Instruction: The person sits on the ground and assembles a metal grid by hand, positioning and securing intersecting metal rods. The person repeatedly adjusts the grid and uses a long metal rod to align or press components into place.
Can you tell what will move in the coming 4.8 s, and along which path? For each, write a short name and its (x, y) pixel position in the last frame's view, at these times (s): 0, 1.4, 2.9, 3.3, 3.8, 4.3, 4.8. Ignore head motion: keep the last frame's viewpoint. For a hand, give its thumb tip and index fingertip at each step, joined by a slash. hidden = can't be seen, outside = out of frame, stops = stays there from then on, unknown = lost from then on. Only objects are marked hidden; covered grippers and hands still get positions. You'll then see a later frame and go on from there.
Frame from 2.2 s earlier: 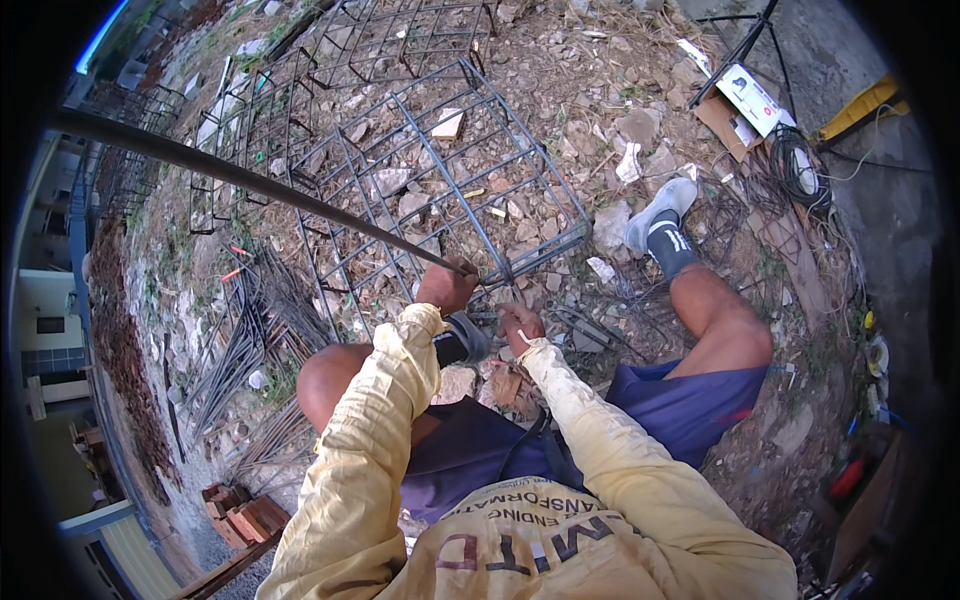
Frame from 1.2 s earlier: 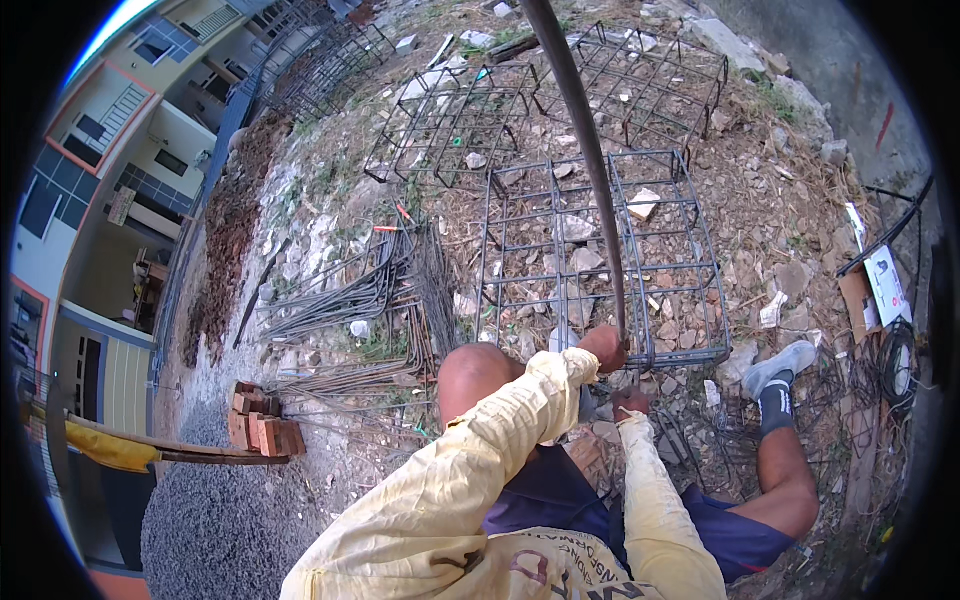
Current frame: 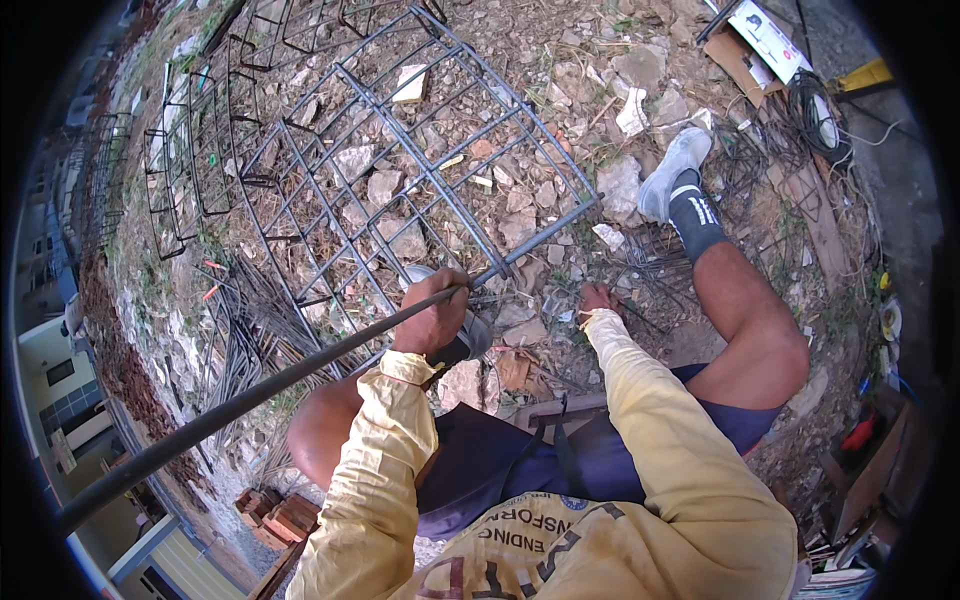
long metal rod: (285, 378) (258, 304) (242, 300) (233, 319) (225, 311) (235, 307) (232, 412)
metal tying pliers: (627, 310) (530, 306) (542, 327) (529, 309) (541, 327) (529, 310) (540, 325)
left hand: (463, 290)/(466, 282) (465, 266)/(465, 259) (465, 265)/(466, 264) (464, 265)/(464, 268) (463, 265)/(461, 268) (469, 267)/(464, 262) (478, 314)/(475, 322)
right hand: (582, 311)/(586, 289) (533, 326)/(524, 295) (515, 343)/(530, 328) (529, 324)/(543, 318) (518, 340)/(530, 344) (533, 328)/(543, 325) (542, 313)/(547, 345)

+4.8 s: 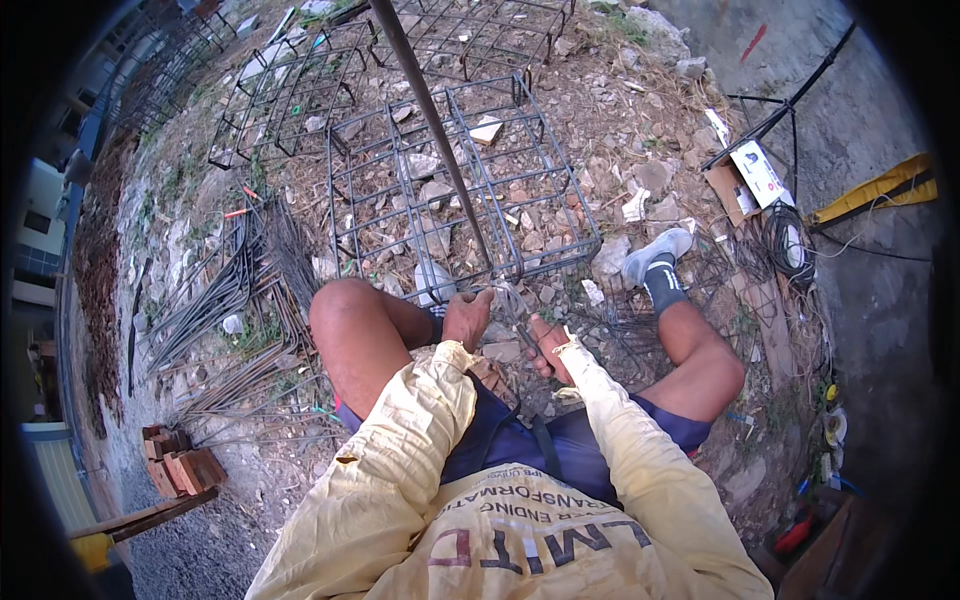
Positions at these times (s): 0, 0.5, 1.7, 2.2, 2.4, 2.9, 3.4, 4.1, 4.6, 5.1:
metal tying pliers: (525, 333) (537, 308) (528, 326) (529, 346) (539, 341) (530, 340) (553, 348) (557, 342) (548, 345) (553, 349)
left hand: (491, 288)/(480, 304) (619, 328)/(607, 344) (542, 309)/(528, 314) (531, 313)/(533, 319) (541, 325)/(541, 320) (523, 301)/(533, 319) (547, 292)/(543, 308) (545, 298)/(543, 312) (557, 314)/(522, 316) (540, 317)/(524, 327)
right hand: (533, 316)/(528, 346) (531, 333)/(558, 305) (534, 334)/(534, 344) (531, 333)/(522, 347) (540, 334)/(544, 338) (538, 335)/(518, 352) (552, 335)/(566, 329) (563, 327)/(553, 349) (556, 327)/(547, 347) (580, 343)/(575, 346)

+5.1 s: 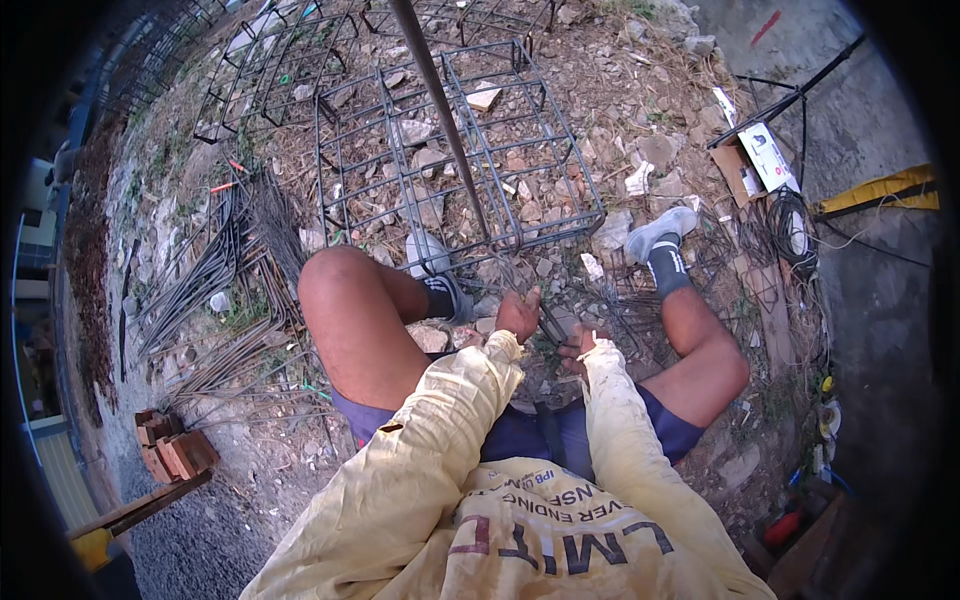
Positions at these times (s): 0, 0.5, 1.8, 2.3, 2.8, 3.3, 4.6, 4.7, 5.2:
rebar grid cage: (453, 157) (453, 157) (453, 157) (455, 175) (453, 180) (455, 183) (462, 180) (462, 182) (465, 174)
left hand: (537, 292)/(520, 301) (529, 305)/(533, 320) (491, 290)/(480, 289) (488, 260)/(489, 255) (491, 269)/(495, 255) (477, 256)/(474, 252) (493, 244)/(493, 250) (496, 248)/(496, 253) (497, 252)/(504, 258)
right hand: (578, 320)/(573, 323) (531, 288)/(532, 302) (523, 310)/(521, 311) (493, 285)/(485, 282) (498, 283)/(491, 281) (516, 279)/(510, 281) (517, 278)/(517, 282) (515, 278)/(515, 283) (511, 257)/(515, 259)

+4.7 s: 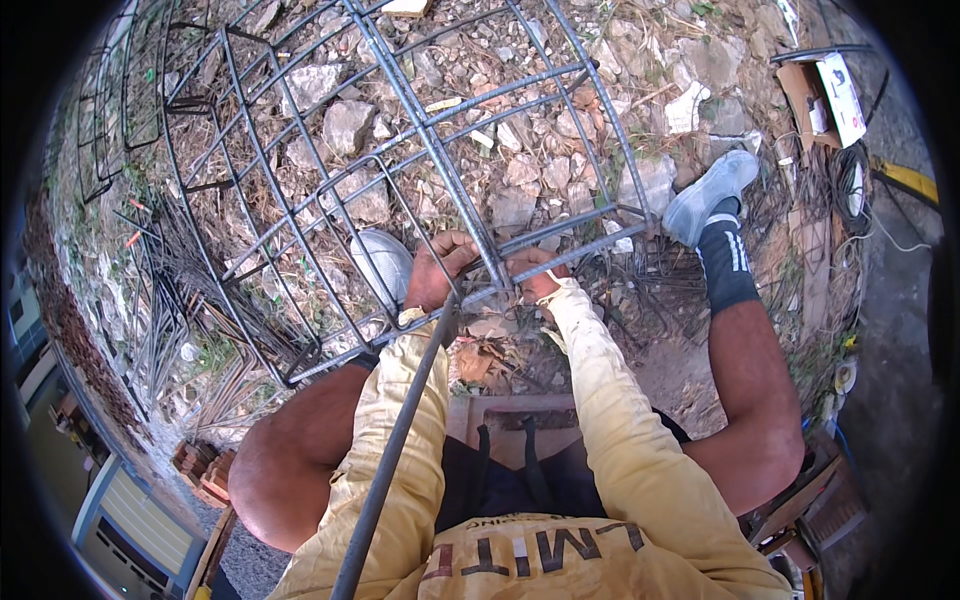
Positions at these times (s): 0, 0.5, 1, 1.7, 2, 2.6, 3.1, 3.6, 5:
left hand: (476, 247)/(477, 250) (478, 256)/(490, 256) (492, 243)/(492, 245) (487, 248)/(487, 241) (489, 256)/(483, 247) (485, 252)/(481, 250) (448, 228)/(449, 230) (491, 252)/(492, 251) (498, 254)/(498, 242)
right hand: (510, 264)/(511, 266) (500, 261)/(506, 254) (515, 254)/(522, 259) (506, 239)/(511, 248) (494, 243)/(501, 244) (532, 275)/(528, 281) (504, 261)/(506, 251) (508, 259)/(516, 254) (517, 288)/(522, 280)

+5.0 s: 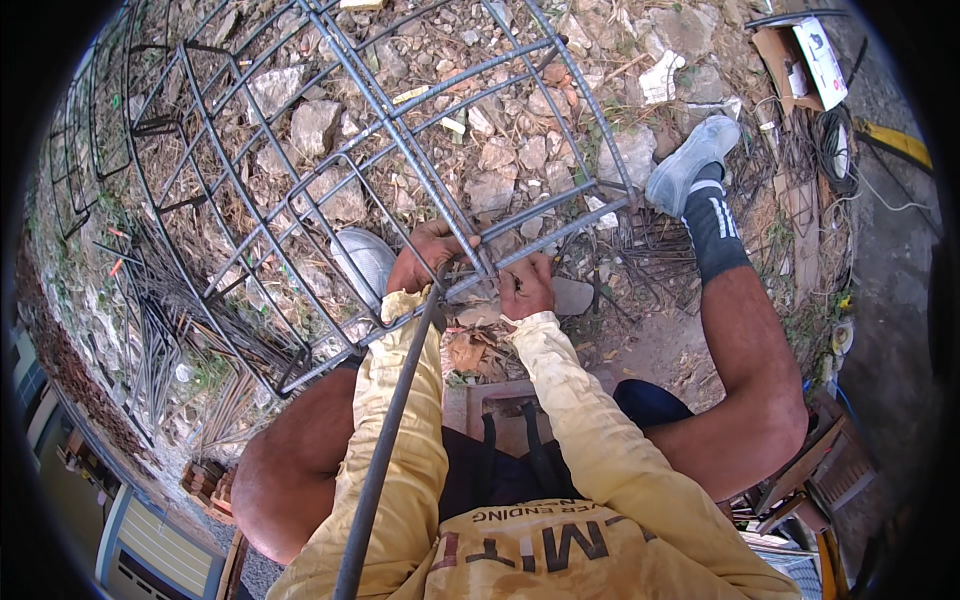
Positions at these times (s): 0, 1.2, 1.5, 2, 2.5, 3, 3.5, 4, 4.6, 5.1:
right hand: (502, 273)/(507, 265) (513, 246)/(520, 244) (475, 251)/(486, 253) (516, 235)/(504, 244) (493, 255)/(487, 252) (495, 250)/(496, 252) (496, 250)/(498, 250) (496, 264)/(494, 254) (516, 247)/(509, 245) (482, 222)/(480, 227)

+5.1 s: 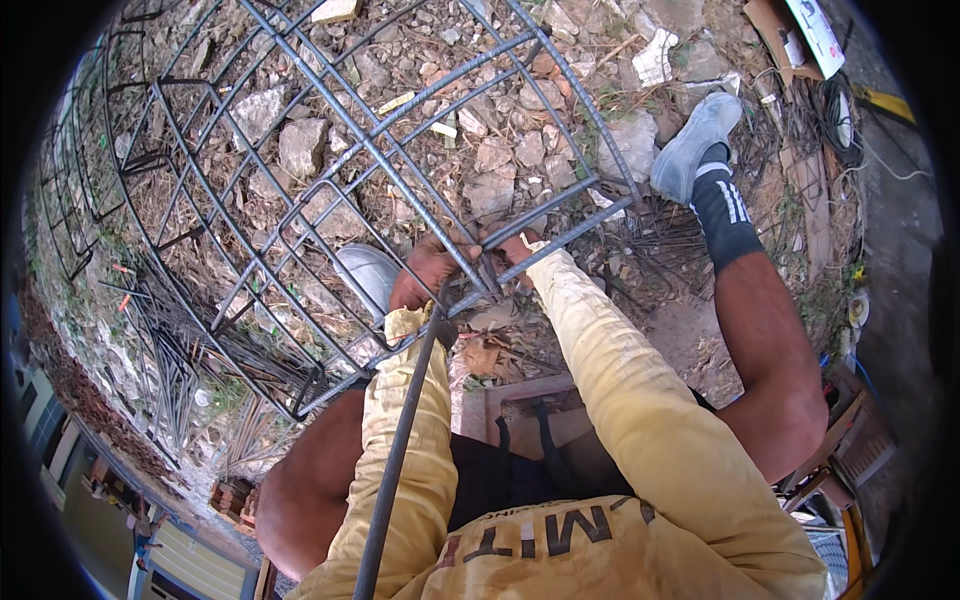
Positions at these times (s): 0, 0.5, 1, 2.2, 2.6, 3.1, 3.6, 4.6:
long metal rod: (398, 450) (398, 450) (398, 450) (398, 450) (398, 450) (398, 450) (398, 450) (109, 382)
left hand: (479, 247)/(475, 244) (481, 249)/(475, 247) (479, 250)/(480, 244) (481, 243)/(477, 244) (480, 246)/(479, 236) (477, 244)/(474, 242) (480, 246)/(475, 241) (460, 249)/(456, 240)
right hand: (485, 224)/(484, 229) (475, 214)/(468, 218) (488, 208)/(478, 208) (500, 248)/(502, 262) (486, 249)/(496, 249) (495, 253)/(488, 253) (472, 274)/(489, 254) (486, 303)/(491, 299)

